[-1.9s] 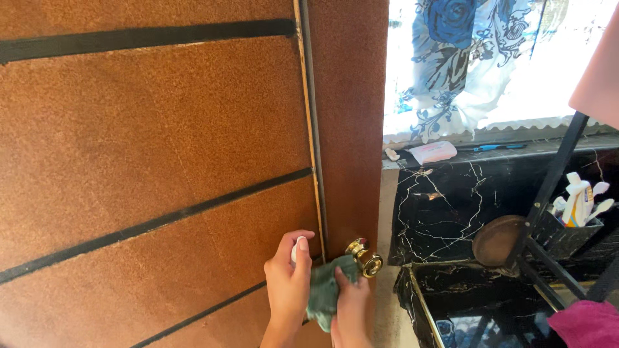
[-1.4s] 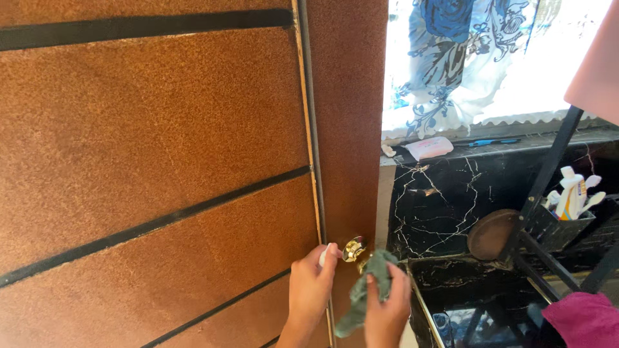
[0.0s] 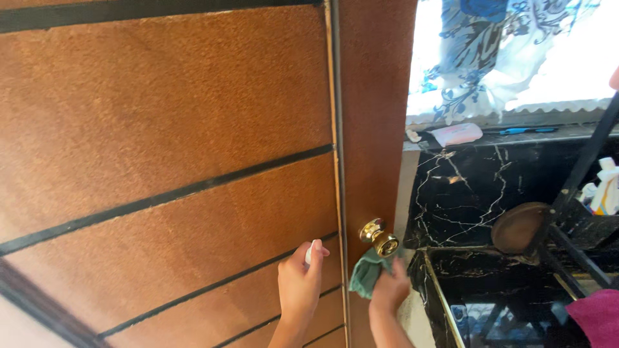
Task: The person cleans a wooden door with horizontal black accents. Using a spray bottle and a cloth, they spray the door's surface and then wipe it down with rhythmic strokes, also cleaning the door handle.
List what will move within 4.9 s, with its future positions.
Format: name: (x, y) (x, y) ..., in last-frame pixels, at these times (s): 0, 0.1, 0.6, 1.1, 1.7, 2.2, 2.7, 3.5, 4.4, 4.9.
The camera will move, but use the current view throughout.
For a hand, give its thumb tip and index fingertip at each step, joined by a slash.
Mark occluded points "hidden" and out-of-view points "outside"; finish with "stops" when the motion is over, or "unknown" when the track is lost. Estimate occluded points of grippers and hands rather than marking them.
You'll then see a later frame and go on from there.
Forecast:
green cleaning cloth: (368, 272) (370, 269) (388, 273) (390, 205) (382, 172) (388, 204) (374, 257) (351, 265) (364, 303) (360, 261)
slim white and blue spray bottle: (309, 255) (309, 256) (322, 260) (338, 246) (336, 232) (342, 233) (349, 243) (331, 287) (351, 296) (340, 287)
left hand: (318, 243)/(323, 256) (319, 245)/(324, 257) (332, 249)/(336, 262) (348, 232)/(354, 243) (343, 218)/(352, 228) (352, 220)/(358, 230) (360, 231)/(364, 239) (344, 279)/(338, 294) (363, 295)/(341, 303) (354, 287)/(335, 286)
right hand: (381, 265)/(390, 251) (386, 266)/(396, 248) (396, 263)/(400, 243) (377, 247)/(353, 243) (372, 194)/(346, 178) (395, 217)/(379, 204) (377, 254)/(386, 234) (348, 280)/(364, 259) (356, 302)/(353, 300) (360, 270)/(379, 253)

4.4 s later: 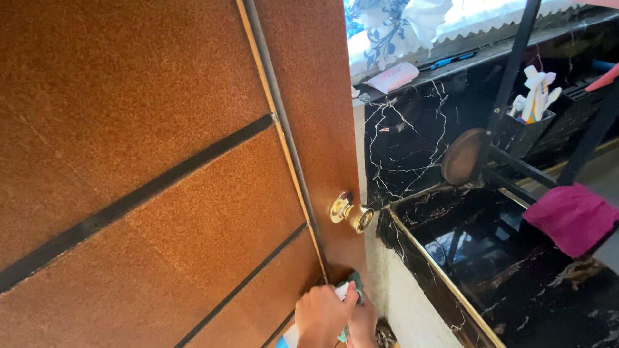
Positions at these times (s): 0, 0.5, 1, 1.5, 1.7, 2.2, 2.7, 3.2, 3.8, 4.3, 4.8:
green cleaning cloth: (354, 288) (338, 251) (343, 278) (352, 278) (344, 291) (327, 278) (302, 253) (299, 256) (289, 277) (271, 307) (267, 329)
slim white and blue spray bottle: (340, 293) (326, 287) (320, 286) (317, 295) (310, 301) (293, 316) (271, 336) outside outside outside outside
left hand: (353, 288)/(333, 303) (340, 282)/(321, 287) (334, 275)/(317, 278) (330, 286)/(315, 292) (324, 289)/(311, 294) (302, 308)/(293, 312) (282, 323)/(273, 332) (254, 347)/outside outside outside outside
right hand: (346, 291)/(343, 289) (340, 260)/(354, 235) (351, 268)/(359, 261) (360, 267)/(373, 250) (356, 278)/(363, 271) (302, 303)/(324, 274) (306, 277)/(305, 241) (295, 281)/(296, 250) (289, 288)/(294, 261) (276, 320)/(260, 295) outside/(236, 342)

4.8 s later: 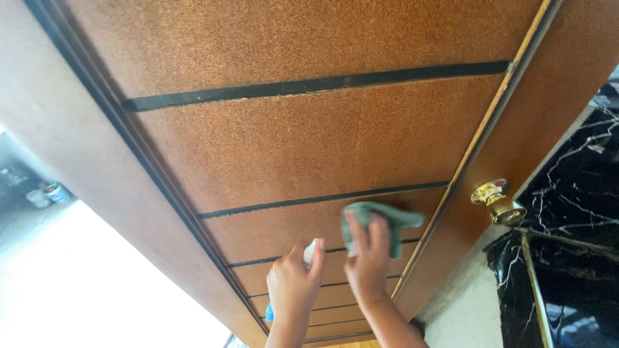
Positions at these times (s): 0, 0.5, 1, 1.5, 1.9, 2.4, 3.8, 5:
green cleaning cloth: (375, 223) (425, 215) (341, 223) (389, 212) (326, 214) (206, 222) (211, 261) (305, 255)
slim white and blue spray bottle: (309, 254) (301, 263) (262, 257) (243, 254) (213, 253) (154, 264) (139, 294) (231, 262)
left hand: (321, 242)/(312, 252) (311, 251)/(303, 266) (273, 246)/(269, 255) (251, 242)/(249, 257) (220, 239)/(221, 255) (157, 248)/(168, 269) (143, 279)/(150, 298) (240, 248)/(238, 266)
right hand: (355, 247)/(351, 212) (410, 233)/(405, 202) (319, 246)/(305, 214) (378, 230)/(364, 197) (308, 234)/(289, 205) (184, 250)/(167, 232) (208, 285)/(183, 280) (302, 278)/(283, 273)

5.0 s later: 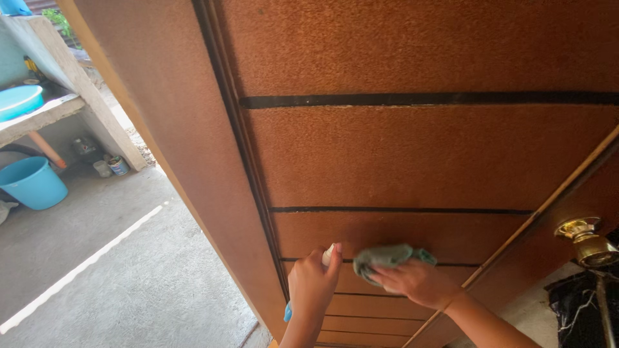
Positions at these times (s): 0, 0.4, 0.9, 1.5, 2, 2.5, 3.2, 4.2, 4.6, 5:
green cleaning cloth: (389, 260) (443, 231) (431, 271) (363, 230) (333, 234) (336, 237) (328, 233) (304, 285) (288, 273) (294, 282)
slim white and blue spray bottle: (327, 257) (355, 262) (364, 273) (311, 299) (280, 295) (269, 293) (278, 303) (252, 315) (246, 312) (247, 313)
left hand: (338, 245)/(330, 262) (367, 251)/(356, 268) (377, 261)/(367, 274) (318, 286)/(313, 307) (286, 280)/(285, 304) (274, 282)/(274, 307) (284, 292)/(281, 316) (259, 302)/(261, 308) (253, 298)/(252, 317) (255, 300)/(253, 319)
right hand: (385, 282)/(367, 274) (436, 258)/(421, 241) (429, 295)/(410, 280) (355, 255)/(338, 236) (330, 255)/(307, 239) (332, 258)/(308, 241) (323, 256)/(305, 237) (300, 300)/(285, 295) (281, 295)/(268, 277) (285, 306)/(274, 293)

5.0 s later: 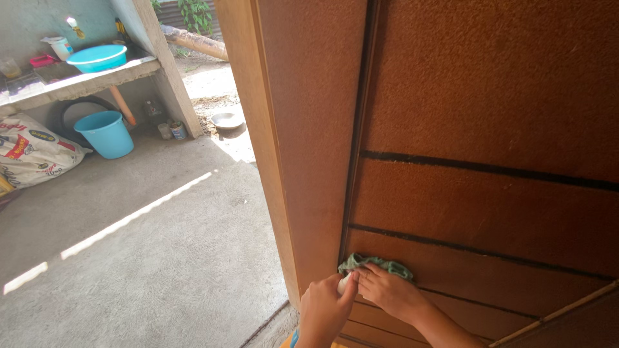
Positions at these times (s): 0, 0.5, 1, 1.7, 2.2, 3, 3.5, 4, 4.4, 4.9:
green cleaning cloth: (374, 267) (384, 245) (366, 216) (338, 211) (319, 241) (303, 98) (309, 98) (308, 43) outside outside
slim white and blue spray bottle: (343, 284) (334, 283) (319, 279) (283, 265) (271, 260) (256, 222) (252, 183) (249, 132) (242, 94) outside
left hand: (356, 273)/(345, 292) (345, 270)/(335, 292) (328, 267)/(320, 288) (291, 249)/(291, 268) (277, 245)/(279, 266) (263, 200)/(268, 223) (262, 159)/(267, 194) (259, 93)/(272, 119) (256, 47)/(267, 84) unknown
right hand: (363, 289)/(351, 274) (381, 266)/(361, 250) (360, 242)/(343, 230) (336, 231)/(315, 224) (309, 260)/(295, 246) (289, 110)/(259, 100) (310, 135)/(282, 115) (298, 77)/(245, 60) outside outside

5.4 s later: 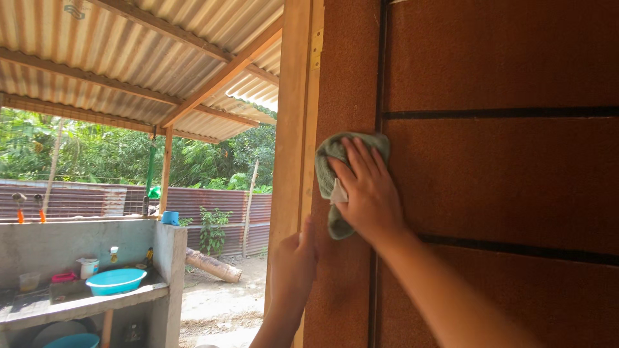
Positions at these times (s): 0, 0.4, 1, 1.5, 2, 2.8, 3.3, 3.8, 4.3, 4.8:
green cleaning cloth: (344, 172) (367, 252) (359, 171) (348, 166) (360, 94) (367, 39) (379, 31) (408, 87) (420, 35) (520, 31)
slim white and blue spray bottle: (299, 273) (305, 250) (313, 219) (297, 187) (322, 144) (330, 111) (334, 114) (352, 110) (383, 95) (397, 100)
left hand: (309, 218)/(315, 262) (334, 172)/(329, 209) (328, 126)/(334, 166) (306, 95)/(316, 133) (325, 49)/(337, 91) (341, 13)/(341, 49) (342, 13)/(345, 51) (358, 18)/(366, 60) (393, 2)/(399, 45) (407, 12)/(414, 53)
right hand: (336, 186)/(333, 157) (363, 287)/(356, 247) (353, 189)/(348, 154) (347, 191)/(331, 164) (360, 111)/(344, 78) (358, 60)/(355, 22) (372, 47)/(377, 13) (409, 101)/(404, 69) (419, 50)/(417, 19) (501, 42)/(515, 23)

